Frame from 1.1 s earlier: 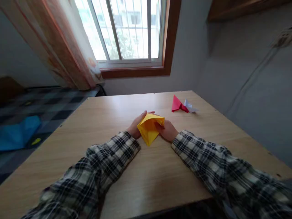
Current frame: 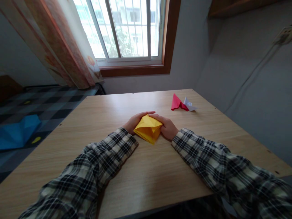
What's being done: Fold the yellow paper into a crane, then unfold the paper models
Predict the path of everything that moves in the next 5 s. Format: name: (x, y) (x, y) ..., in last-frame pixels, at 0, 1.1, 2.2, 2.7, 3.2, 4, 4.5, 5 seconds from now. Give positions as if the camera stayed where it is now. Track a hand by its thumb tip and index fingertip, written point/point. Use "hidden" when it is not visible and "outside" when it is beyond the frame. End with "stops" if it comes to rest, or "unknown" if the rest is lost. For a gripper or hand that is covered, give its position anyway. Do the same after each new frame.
yellow origami paper: (149, 128) (152, 125) (151, 128) (156, 130) (154, 128) (153, 125) (153, 120) (152, 117)
left hand: (149, 113)/(155, 112) (152, 115)/(154, 115) (152, 116)/(152, 117) (154, 118)/(155, 119) (154, 118)/(154, 119) (150, 114)/(149, 114) (152, 116)/(153, 113) (149, 112)/(148, 113)
right hand: (158, 125)/(147, 116) (162, 123)/(152, 113) (158, 123)/(151, 115) (158, 122)/(155, 118) (158, 122)/(155, 115) (157, 118)/(154, 118) (159, 115)/(157, 115) (156, 118)/(155, 118)

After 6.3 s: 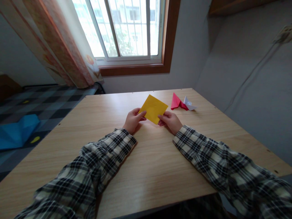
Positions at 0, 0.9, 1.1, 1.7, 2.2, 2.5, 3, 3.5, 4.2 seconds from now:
yellow origami paper: (153, 109) (153, 109) (155, 110) (153, 110) (152, 112) (151, 118) (152, 121) (153, 123) (153, 124)
left hand: (148, 112)/(147, 112) (148, 114)/(146, 111) (149, 114)/(147, 113) (154, 119)/(154, 116) (153, 118)/(154, 115) (146, 111)/(144, 106) (148, 112)/(145, 119) (149, 113)/(145, 120) (149, 114)/(145, 121)
right hand: (157, 116)/(157, 116) (158, 112)/(159, 113) (160, 111)/(161, 112) (160, 113)/(161, 113) (162, 110)/(163, 113) (159, 114)/(159, 117) (161, 111)/(159, 114) (161, 115)/(159, 115) (161, 117)/(159, 116)

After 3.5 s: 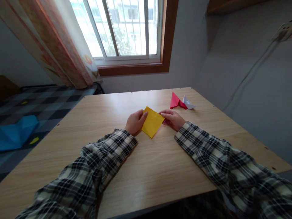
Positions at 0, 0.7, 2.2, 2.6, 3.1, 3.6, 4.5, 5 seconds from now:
yellow origami paper: (152, 122) (153, 123) (153, 124) (153, 125) (155, 128) stops
left hand: (148, 113)/(144, 120) (149, 114)/(144, 120) (149, 114)/(146, 120) (148, 119)/(150, 112) (154, 136)/(154, 126) (155, 140)/(154, 124) (156, 137)/(154, 122) (153, 133)/(155, 121)
right hand: (160, 114)/(158, 115) (160, 116)/(158, 115) (158, 122)/(154, 112) (162, 124)/(156, 123) (163, 125)/(156, 124) (165, 125)/(160, 124) (160, 122)/(159, 121) (159, 123)/(159, 120)

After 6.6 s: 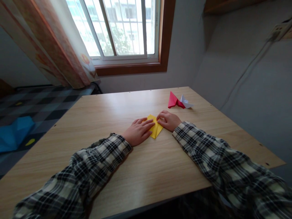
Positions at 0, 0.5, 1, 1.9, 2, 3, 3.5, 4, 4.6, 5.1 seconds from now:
right hand: (158, 121)/(157, 121) (156, 125)/(156, 119) (155, 130)/(153, 120) (154, 132)/(151, 115) (154, 131)/(151, 115) (159, 121)/(157, 121) (160, 119)/(157, 120) (160, 119)/(156, 119) (160, 119)/(156, 119) (156, 124)/(154, 124)

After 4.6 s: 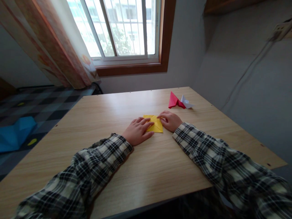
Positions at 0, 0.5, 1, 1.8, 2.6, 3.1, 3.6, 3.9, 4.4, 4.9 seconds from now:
left hand: (154, 133)/(153, 124) (154, 130)/(152, 124) (153, 129)/(150, 125) (145, 126)/(150, 123) (149, 129)/(151, 119) (146, 128)/(151, 124) (146, 128)/(151, 126) (150, 127)/(150, 126) (153, 130)/(150, 125) (152, 130)/(150, 125)
right hand: (161, 119)/(157, 119) (156, 124)/(155, 125) (154, 133)/(153, 126) (156, 123)/(155, 125) (158, 123)/(158, 120) (158, 123)/(158, 123) (158, 123)/(158, 123) (158, 123)/(158, 123) (155, 126)/(156, 119) (156, 124)/(155, 114)

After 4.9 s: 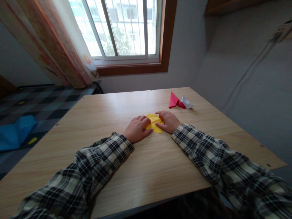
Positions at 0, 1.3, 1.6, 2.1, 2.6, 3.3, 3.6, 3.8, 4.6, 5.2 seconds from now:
left hand: (153, 129)/(150, 125) (152, 129)/(150, 125) (152, 129)/(150, 125) (152, 129)/(150, 125) (151, 129)/(151, 124) (147, 126)/(152, 124) (146, 123)/(150, 124) (147, 123)/(150, 124) (152, 127)/(150, 125) (152, 130)/(155, 126)
right hand: (156, 123)/(155, 114) (164, 117)/(159, 114) (164, 117)/(159, 115) (162, 118)/(158, 117) (161, 122)/(155, 122) (157, 121)/(156, 122) (157, 121)/(158, 124) (157, 121)/(158, 125) (155, 125)/(155, 129) (158, 120)/(156, 115)

